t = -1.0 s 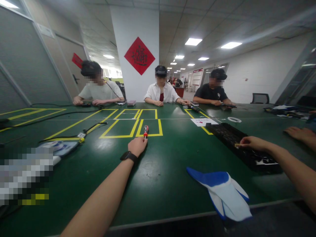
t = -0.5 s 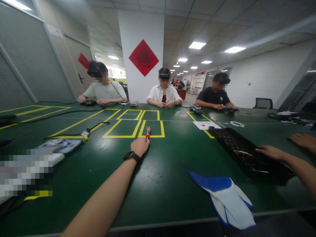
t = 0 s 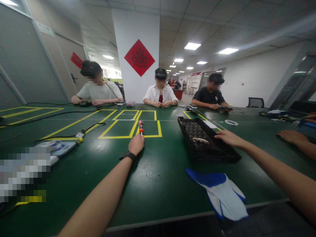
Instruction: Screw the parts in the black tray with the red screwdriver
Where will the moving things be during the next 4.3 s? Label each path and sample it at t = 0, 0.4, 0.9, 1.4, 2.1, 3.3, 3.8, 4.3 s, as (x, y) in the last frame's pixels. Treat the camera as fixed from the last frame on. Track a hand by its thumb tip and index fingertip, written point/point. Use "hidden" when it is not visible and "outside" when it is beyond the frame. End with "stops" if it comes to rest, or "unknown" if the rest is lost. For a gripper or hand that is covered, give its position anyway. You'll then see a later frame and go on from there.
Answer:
black plastic tray: (203, 139) (159, 144) (159, 145) (162, 141) stops
red and black screwdriver: (141, 130) (137, 127) (170, 122) (176, 132) hidden hidden hidden hidden
small brass-colored metal part: (200, 140) (200, 140) (200, 140) (200, 140) (162, 135) (166, 134) stops
left hand: (144, 136)/(143, 141) (139, 133)/(141, 136) (161, 133)/(162, 137) (148, 139)/(148, 131) (154, 139)/(152, 138) (154, 140)/(153, 140) (156, 139)/(155, 138) unknown
right hand: (209, 137)/(210, 141) (174, 140)/(174, 143) (169, 118)/(165, 124) (175, 133)/(179, 135) (164, 136)/(166, 138) (170, 135)/(169, 138) stops

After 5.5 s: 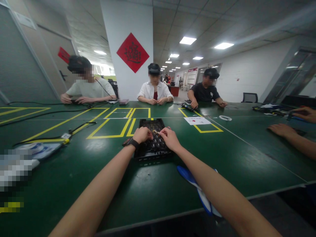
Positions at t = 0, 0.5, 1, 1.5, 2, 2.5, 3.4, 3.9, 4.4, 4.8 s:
small brass-colored metal part: (156, 132) (148, 144) (146, 153) stops
left hand: (152, 138)/(152, 137) (140, 134)/(140, 128) (139, 134)/(139, 128) (139, 134)/(140, 129) (139, 134)/(140, 129) (139, 134)/(140, 129) (139, 134)/(140, 129) (139, 135)/(140, 129) (139, 135)/(141, 128) (139, 135)/(143, 133)
right hand: (160, 133)/(160, 135) (152, 143)/(150, 142) (150, 153)/(149, 151) stops

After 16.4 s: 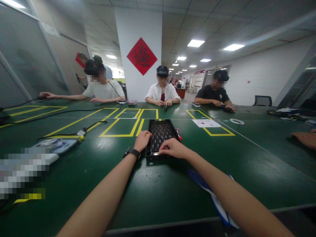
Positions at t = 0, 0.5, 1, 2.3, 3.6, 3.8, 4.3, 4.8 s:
red and black screwdriver: (180, 138) (180, 138) (180, 138) (180, 138) (180, 138) (181, 138) (183, 138) (174, 123)
small brass-colored metal part: (156, 153) (156, 154) (156, 154) (162, 152) stops
right hand: (160, 153)/(160, 153) (160, 153)/(160, 152) (161, 153)/(160, 153) (164, 139)/(162, 139) (154, 151)/(154, 152) (163, 138)/(163, 138) (180, 138)/(184, 141) (175, 121)/(173, 125)

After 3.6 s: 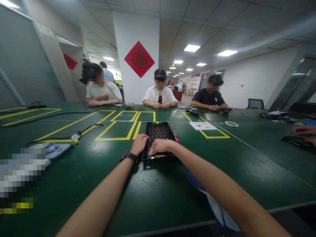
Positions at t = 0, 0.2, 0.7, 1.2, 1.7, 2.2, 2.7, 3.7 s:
red and black screwdriver: (177, 139) (178, 140) (180, 141) (171, 126) (168, 128) (163, 126) (166, 129) (164, 130)
left hand: (145, 138)/(149, 139) (146, 138)/(149, 139) (147, 142)/(150, 138) (147, 142)/(151, 139) (157, 145)/(157, 147) (155, 144)/(157, 146) (156, 145)/(157, 147) (158, 149)/(155, 149)
right hand: (151, 155)/(151, 155) (160, 141)/(160, 141) (177, 140)/(181, 144) (172, 125)/(170, 129) (168, 128)/(165, 128) (163, 127)/(160, 127) (166, 130)/(162, 128) (164, 133)/(160, 131)

